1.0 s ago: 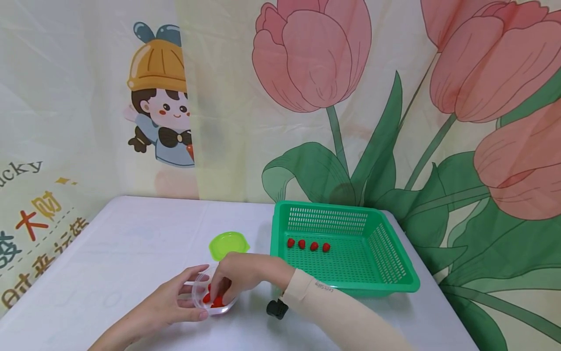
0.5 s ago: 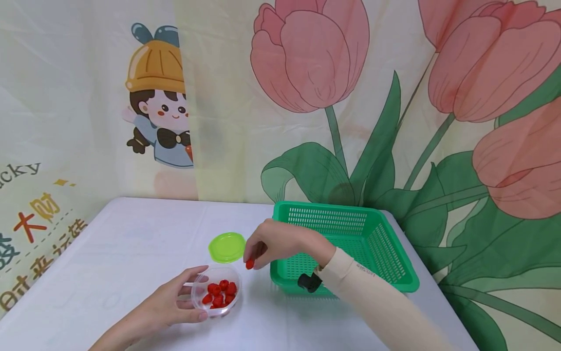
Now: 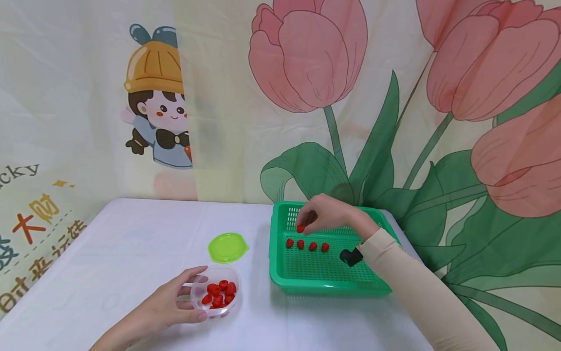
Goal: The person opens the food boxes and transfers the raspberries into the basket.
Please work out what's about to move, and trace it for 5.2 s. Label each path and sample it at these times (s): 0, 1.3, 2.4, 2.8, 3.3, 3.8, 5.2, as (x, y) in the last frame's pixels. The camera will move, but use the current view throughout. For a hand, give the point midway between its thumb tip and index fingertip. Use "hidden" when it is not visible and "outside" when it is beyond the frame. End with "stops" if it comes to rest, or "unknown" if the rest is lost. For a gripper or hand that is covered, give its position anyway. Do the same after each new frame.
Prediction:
red raspberry: (300, 228) (336, 244) (335, 253) stops
right hand: (286, 230) (321, 244) (312, 231) (282, 232) (243, 249) (217, 271) (203, 296)

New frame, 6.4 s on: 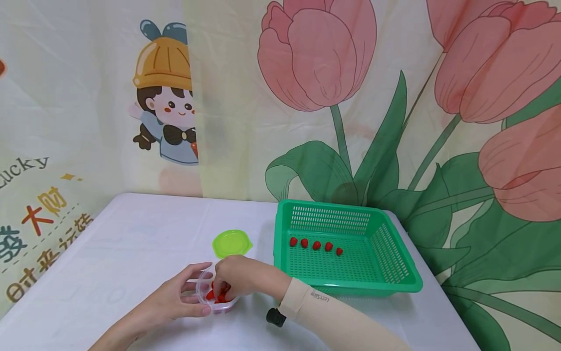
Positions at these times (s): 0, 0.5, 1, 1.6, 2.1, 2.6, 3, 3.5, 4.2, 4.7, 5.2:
red raspberry: hidden hidden (223, 291) (277, 243) (328, 228) (342, 236) (348, 242) (346, 248) (350, 251) stops
right hand: (208, 295) (208, 296) (211, 289) (263, 244) (312, 228) (327, 235) (333, 240) (332, 245) (329, 239) (299, 230) (258, 242)

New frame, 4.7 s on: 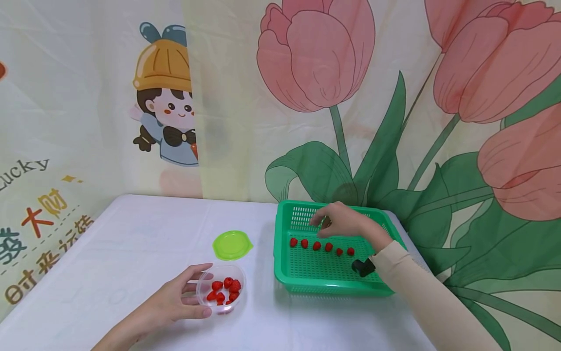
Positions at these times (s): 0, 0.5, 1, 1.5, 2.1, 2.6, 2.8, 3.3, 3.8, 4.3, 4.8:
right hand: (299, 230) (259, 243) (232, 258) (218, 270) (212, 281) (209, 292) (209, 295) stops

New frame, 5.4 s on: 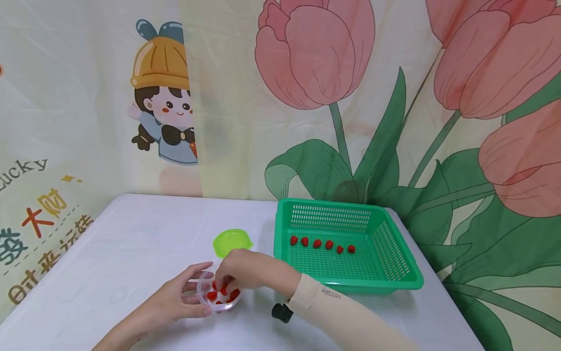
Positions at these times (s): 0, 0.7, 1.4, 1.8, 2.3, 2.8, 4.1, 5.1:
red raspberry: (224, 291) (298, 231) (347, 231) (357, 237) (359, 245) stops
right hand: (211, 289) (283, 232) (331, 230) (341, 237) (343, 243) (344, 243) (286, 229) (238, 256)

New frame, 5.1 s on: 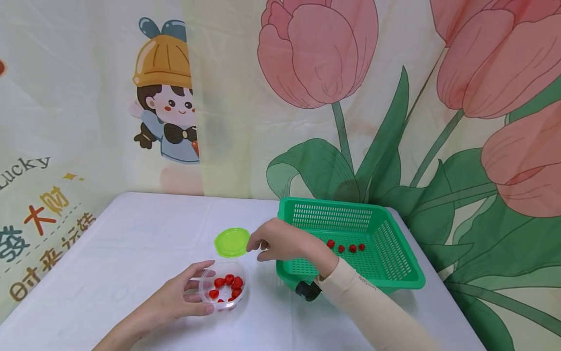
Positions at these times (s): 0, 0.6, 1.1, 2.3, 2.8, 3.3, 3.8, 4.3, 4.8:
red raspberry: hidden hidden hidden hidden hidden (246, 264) (286, 232) (294, 235) (295, 239)
right hand: (239, 254) (214, 281) (208, 293) (208, 301) (207, 296) (232, 264) (272, 232) (280, 235) (281, 237)

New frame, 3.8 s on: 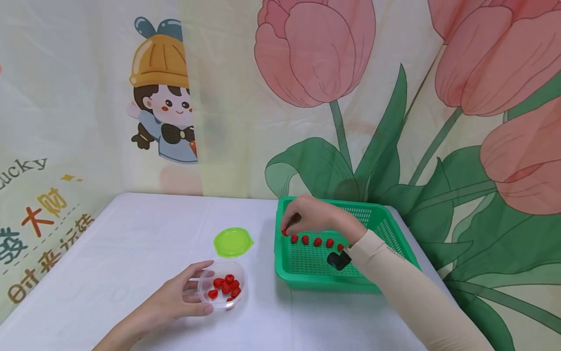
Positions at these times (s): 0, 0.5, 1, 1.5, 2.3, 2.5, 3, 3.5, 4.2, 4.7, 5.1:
red raspberry: (285, 232) (293, 235) (293, 238) (293, 242) (294, 250) (294, 249) (295, 253) (294, 258) stops
right hand: (271, 232) (279, 235) (280, 237) (279, 241) (279, 248) (280, 245) (280, 250) (279, 253) (279, 254) (277, 245) (259, 243)

